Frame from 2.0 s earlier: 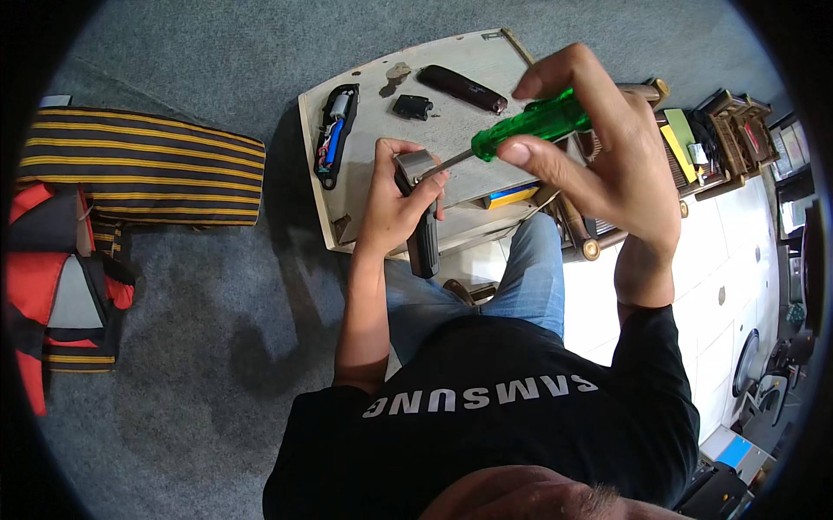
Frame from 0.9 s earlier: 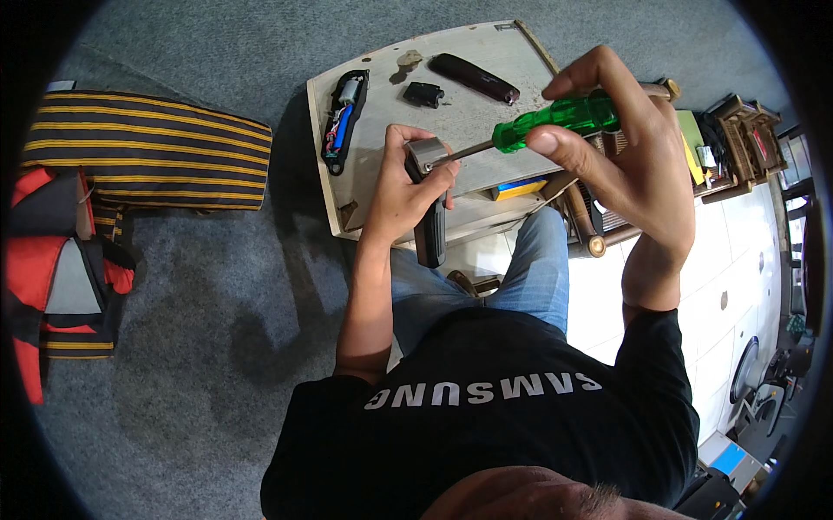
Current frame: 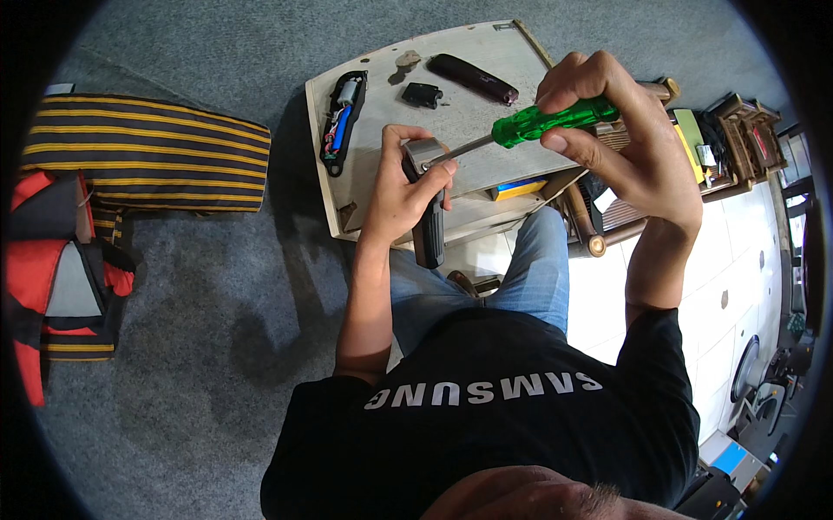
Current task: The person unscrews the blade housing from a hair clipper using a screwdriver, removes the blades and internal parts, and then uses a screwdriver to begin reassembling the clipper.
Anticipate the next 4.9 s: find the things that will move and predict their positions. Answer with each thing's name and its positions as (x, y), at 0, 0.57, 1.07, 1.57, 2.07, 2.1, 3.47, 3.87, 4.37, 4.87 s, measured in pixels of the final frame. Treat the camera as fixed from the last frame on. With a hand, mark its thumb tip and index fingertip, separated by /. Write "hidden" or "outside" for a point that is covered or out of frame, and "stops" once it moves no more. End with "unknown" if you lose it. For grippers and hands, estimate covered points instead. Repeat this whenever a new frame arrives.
green-handled screwdriver: (518, 129) (518, 119) (517, 124) (505, 106) (511, 125) (513, 127) (512, 128) (511, 126) (522, 128) (521, 130)
left hand: (452, 163)/(431, 136) (386, 127)/(442, 144) (393, 126)/(439, 146) (394, 125)/(436, 145) (393, 125)/(435, 144) (394, 125)/(435, 144) (390, 124)/(438, 146) (384, 121)/(441, 147) (394, 125)/(446, 149) (393, 126)/(446, 151)
right hand: (547, 151)/(549, 111) (550, 131)/(552, 88) (554, 124)/(578, 99) (522, 90)/(548, 73) (547, 147)/(550, 89) (548, 144)/(555, 91) (557, 147)/(551, 114) (557, 150)/(551, 115) (548, 152)/(564, 81) (552, 130)/(585, 99)

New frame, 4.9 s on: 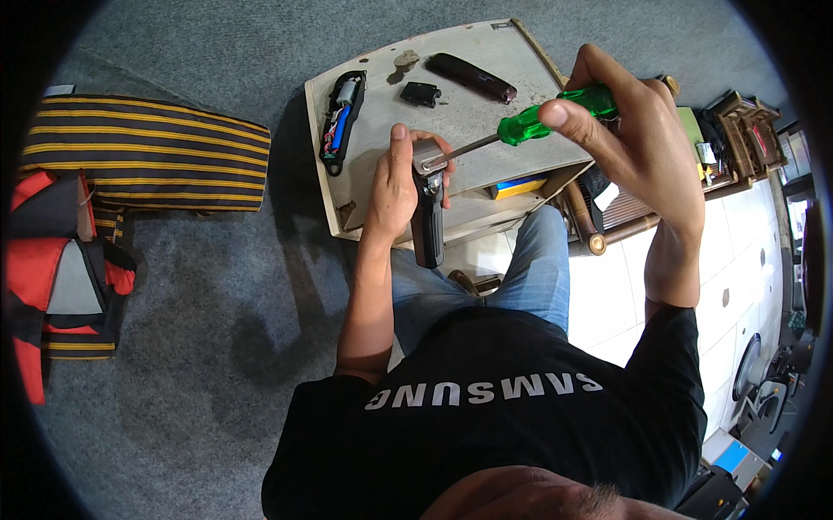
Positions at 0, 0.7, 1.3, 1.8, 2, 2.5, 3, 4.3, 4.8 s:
silver and black hair clipper: (428, 203) (430, 203) (430, 203) (430, 203) (428, 203) (424, 203) (420, 197) (451, 168) (457, 175)
green-handled screwdriver: (519, 127) (519, 128) (522, 136) (517, 129) (517, 132) (514, 126) (522, 207) (467, 110) (473, 124)
left hand: (392, 125)/(445, 150) (396, 124)/(446, 151) (397, 124)/(449, 152) (396, 124)/(448, 152) (395, 124)/(447, 152) (387, 124)/(442, 150) (369, 118)/(432, 140) (367, 124)/(416, 100) (376, 133)/(426, 116)
right hand: (550, 127)/(582, 96) (543, 135)/(557, 81) (551, 150)/(565, 97) (540, 138)/(563, 83) (543, 142)/(559, 87) (538, 135)/(559, 92) (515, 243)/(516, 211) (439, 155)/(450, 135) (449, 166)/(443, 130)

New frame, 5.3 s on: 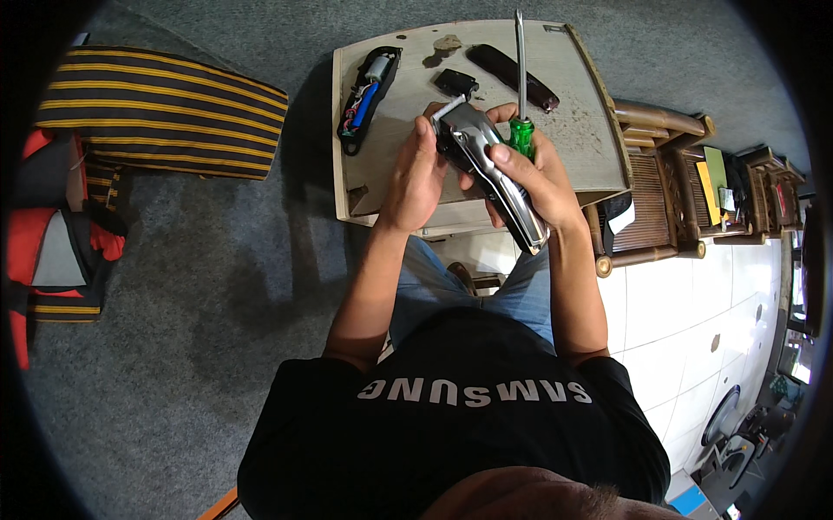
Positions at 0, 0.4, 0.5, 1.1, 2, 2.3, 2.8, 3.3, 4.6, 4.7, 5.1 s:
silver and black hair clipper: (495, 178) (499, 182) (496, 180) (487, 177) (483, 177) (467, 172) stops
green-handled screwdriver: (522, 123) (520, 126) (519, 124) (515, 122) (509, 126) (495, 128) (493, 130) (497, 129) (505, 124) stops
left hand: (408, 116)/(466, 109) (414, 124)/(471, 132) (412, 124)/(470, 122) (405, 119)/(465, 109) (404, 119)/(463, 111) (400, 109)/(459, 95) (403, 111)/(459, 94) (395, 109)/(457, 88) stops
right hand: (491, 152)/(480, 126) (490, 154)/(486, 131) (490, 152)/(487, 130) (481, 149)/(479, 128) (473, 155)/(476, 128) (451, 158)/(468, 108) (452, 162)/(464, 113) (453, 158)/(463, 108) (460, 147)/(469, 103) stops

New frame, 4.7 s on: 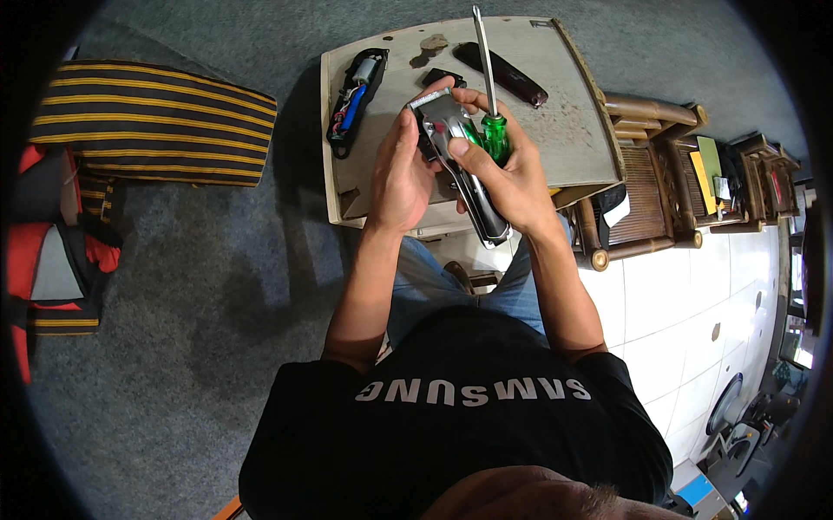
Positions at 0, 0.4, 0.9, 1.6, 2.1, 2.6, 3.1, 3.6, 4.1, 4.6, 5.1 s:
silver and black hair clipper: (462, 169) (460, 169) (467, 168) (467, 174) (466, 174) (469, 174) (470, 174) (461, 162) (447, 175) (434, 172) (442, 179)
green-handled screwdriver: (493, 120) (493, 122) (497, 116) (489, 122) (488, 123) (492, 123) (492, 122) (495, 115) (483, 124) (522, 110) (524, 118)
left hand: (398, 108)/(443, 81) (400, 110)/(442, 83) (399, 111)/(449, 93) (388, 120)/(447, 102) (387, 119)/(448, 101) (389, 115)/(448, 96) (392, 115)/(453, 96) (468, 142)/(452, 105) (440, 131)/(444, 125) (432, 121)/(446, 115) (450, 136)/(461, 121)
right hand: (449, 145)/(457, 100) (448, 149)/(456, 102) (455, 144)/(461, 123) (451, 154)/(446, 108) (450, 154)/(443, 121) (455, 152)/(445, 117) (456, 152)/(446, 117) (471, 120)/(459, 131) (463, 130)/(458, 144) (488, 111)/(488, 102) (483, 120)/(478, 114)

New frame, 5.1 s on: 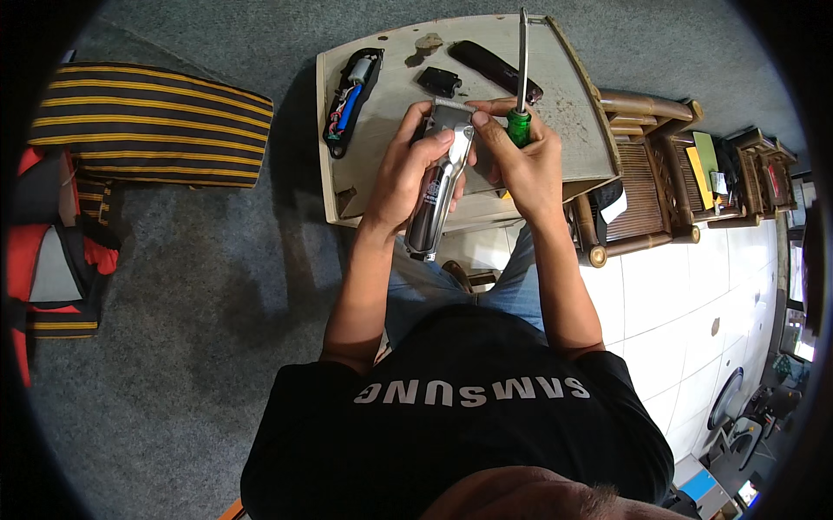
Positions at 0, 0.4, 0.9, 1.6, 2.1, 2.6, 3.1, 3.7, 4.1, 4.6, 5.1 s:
silver and black hair clipper: (439, 177) (437, 179) (437, 179) (440, 178) (437, 181) (438, 181) (437, 182) (378, 184) (356, 218) (369, 216) (367, 220)
green-handled screwdriver: (519, 114) (517, 113) (514, 115) (514, 115) (515, 115) (516, 116) (514, 115) (503, 108) (502, 154) (496, 158) (495, 156)
left hand: (445, 133)/(456, 119) (445, 134)/(454, 123) (445, 136)/(454, 121) (448, 136)/(457, 117) (447, 135)/(454, 111) (447, 135)/(454, 113) (441, 132)/(456, 115) (337, 126)/(398, 109) (311, 177)/(362, 160) (329, 172)/(382, 160) (341, 169)/(388, 163)
right hand: (478, 117)/(473, 111) (477, 119)/(473, 115) (476, 120)/(472, 116) (475, 120)/(470, 115) (475, 122)/(469, 117) (475, 123)/(468, 118) (475, 121)/(468, 119) (523, 122)/(512, 105) (521, 160)/(507, 143) (516, 164)/(505, 148) (541, 156)/(524, 128)

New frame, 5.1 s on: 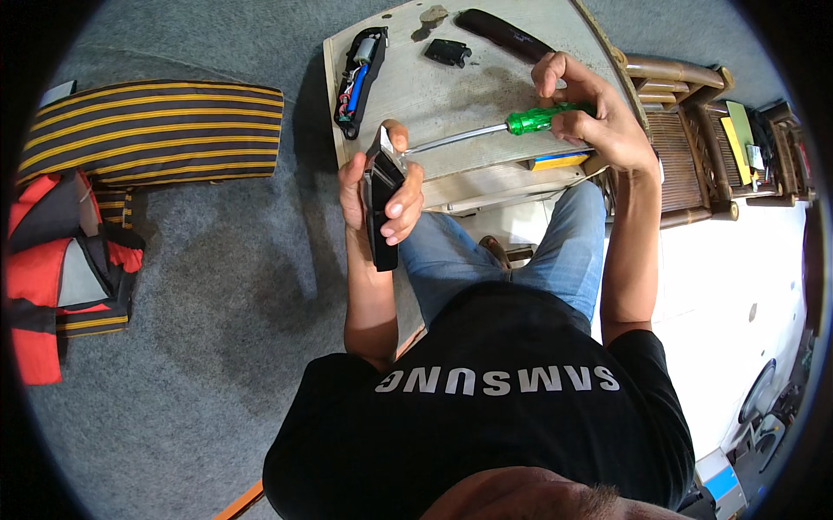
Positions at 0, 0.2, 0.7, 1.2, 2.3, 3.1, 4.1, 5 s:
silver and black hair clipper: (379, 200) (377, 201) (376, 201) (370, 200) (379, 199) (377, 199) (378, 201) (399, 149)
green-handled screwdriver: (512, 125) (505, 110) (505, 111) (506, 117) (512, 120) (509, 115) (512, 120) (522, 71)
left hand: (348, 151)/(396, 140) (346, 152)/(394, 140) (347, 151)/(395, 145) (333, 152)/(379, 140) (344, 151)/(391, 139) (343, 149)/(392, 138) (342, 150)/(392, 143) (348, 94)/(401, 88)
right hand: (562, 123)/(539, 94) (549, 106)/(545, 82) (553, 90)/(540, 83) (534, 119)/(529, 94) (562, 118)/(542, 100) (555, 117)/(553, 90) (567, 119)/(560, 93) (537, 94)/(514, 69)

